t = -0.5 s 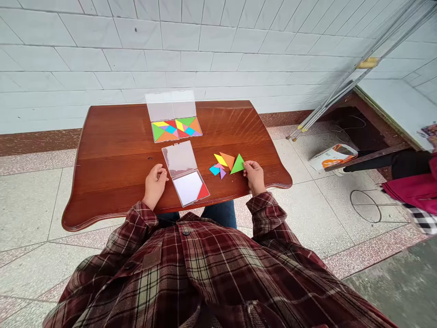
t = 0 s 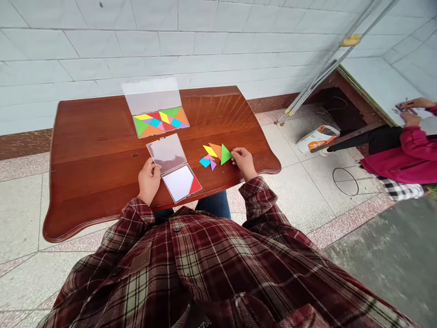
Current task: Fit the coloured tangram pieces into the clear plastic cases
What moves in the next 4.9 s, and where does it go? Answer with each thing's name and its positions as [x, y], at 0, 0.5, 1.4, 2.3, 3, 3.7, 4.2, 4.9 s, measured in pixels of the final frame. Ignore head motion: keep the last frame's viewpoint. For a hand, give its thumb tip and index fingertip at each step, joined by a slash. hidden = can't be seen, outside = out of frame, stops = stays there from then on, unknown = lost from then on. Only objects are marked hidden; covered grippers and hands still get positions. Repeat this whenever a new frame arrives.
large green triangle: [225, 155] [224, 158] [224, 158] [227, 158] [196, 156] stops
large orange triangle: [216, 149] [216, 149] [216, 151] [218, 151] [223, 155] [228, 159] [185, 175] [181, 178]
right hand: [231, 152]/[233, 153] [219, 157]/[215, 145] [218, 150]/[215, 145] [223, 155]/[230, 153] [207, 147]/[206, 147] [225, 156]/[231, 155] [186, 174]/[192, 167] [187, 185]/[183, 180]

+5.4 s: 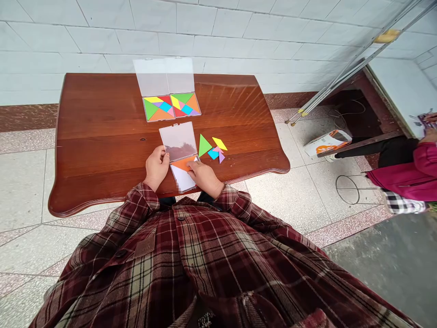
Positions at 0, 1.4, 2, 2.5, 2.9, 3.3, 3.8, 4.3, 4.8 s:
large green triangle: [204, 146] [202, 145] [208, 141] [209, 143] [208, 152] [199, 169] [188, 171] [181, 174] [177, 176]
right hand: [190, 172]/[186, 166] [201, 151]/[208, 143] [209, 139]/[213, 141] [213, 143]/[217, 138] [214, 149]/[214, 144] [202, 164]/[199, 165] [193, 168]/[189, 168] [187, 171]/[185, 172] [185, 172]/[184, 173]

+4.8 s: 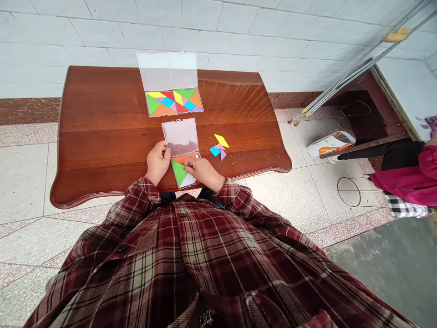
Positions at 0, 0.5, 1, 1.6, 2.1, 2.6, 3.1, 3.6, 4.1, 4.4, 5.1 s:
yellow parallelogram: [222, 141] [222, 141] [222, 141] [222, 141] [222, 141] [221, 136] [216, 143] [200, 161] stops
right hand: [186, 168]/[185, 169] [186, 166]/[187, 168] [199, 163]/[198, 162] [186, 175]/[184, 170] [219, 147]/[217, 145] [220, 141]/[223, 138] [216, 143]/[219, 145] [201, 161]/[202, 159] [203, 161]/[200, 158] [199, 159]/[194, 158] [196, 167]/[200, 159]

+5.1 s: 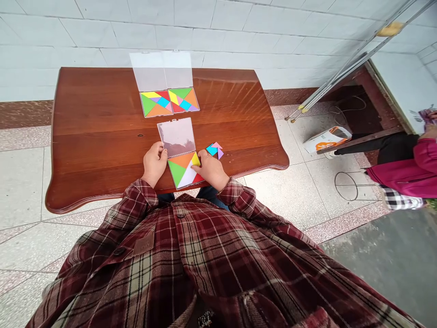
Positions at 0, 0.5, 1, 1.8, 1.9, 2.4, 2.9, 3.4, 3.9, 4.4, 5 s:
blue square: [212, 150] [211, 150] [211, 149] [209, 149] [208, 149] [188, 174] stops
right hand: [194, 167]/[197, 159] [215, 151]/[217, 148] [211, 153]/[215, 145] [208, 153]/[211, 147] [208, 153]/[210, 148] [189, 179]/[190, 170] [187, 180]/[188, 170] [216, 155]/[218, 148] [219, 146]/[221, 140] [219, 145]/[220, 140] [213, 144]/[211, 141]

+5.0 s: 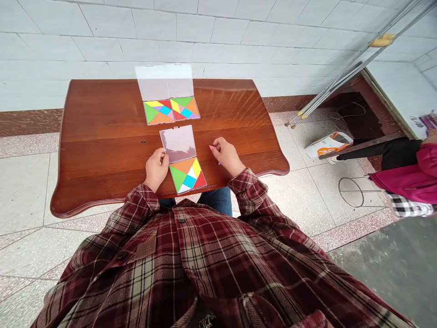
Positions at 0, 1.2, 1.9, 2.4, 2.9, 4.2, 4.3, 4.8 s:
small pink triangle: [212, 148] [192, 174] stops
small purple triangle: [221, 159] [221, 159] [221, 159] [223, 157] [220, 157] [218, 160] [211, 161] [184, 190]
right hand: [214, 150]/[213, 147] [191, 173]/[189, 173] [202, 169]/[198, 167] [221, 164]/[223, 158] [221, 161]/[222, 159] [219, 161]/[221, 161] [212, 162]/[213, 163] [185, 186]/[186, 191]

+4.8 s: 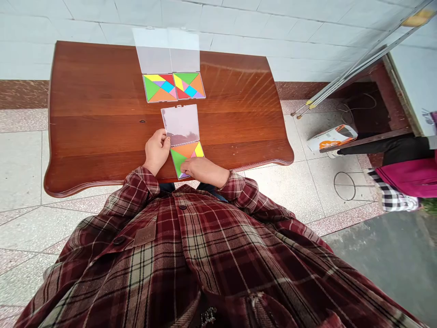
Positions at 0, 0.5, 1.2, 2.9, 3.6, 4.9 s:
large green triangle: [177, 160] [177, 160] [177, 160] hidden [112, 89] [127, 89]
large orange triangle: [185, 150] [185, 150] [185, 150] hidden [122, 80] [134, 76]
yellow parallelogram: [199, 150] [199, 150] [199, 150] hidden [136, 84] [147, 80]
blue square: [191, 166] [191, 166] [191, 166] hidden [125, 96] [140, 100]
small pink triangle: [193, 157] [193, 157] [193, 157] hidden [129, 88] [142, 84]
small purple triangle: [184, 176] [184, 173] [184, 173] hidden [117, 101] [133, 105]
clear plastic hinged case: [184, 144] [184, 144] [183, 142] hidden [121, 72] [133, 69]
clear case with completed tangram: [157, 74] [157, 74] [157, 74] [157, 74] [157, 87] [165, 138]
clear case with completed tangram: [186, 72] [186, 72] [186, 72] [186, 72] [186, 72] [175, 69]
right hand: [185, 172]/[185, 177] [191, 164]/[184, 164] [215, 153]/[210, 154] [212, 155]/[209, 156] [210, 152]/[206, 153] [197, 89]/[192, 91]

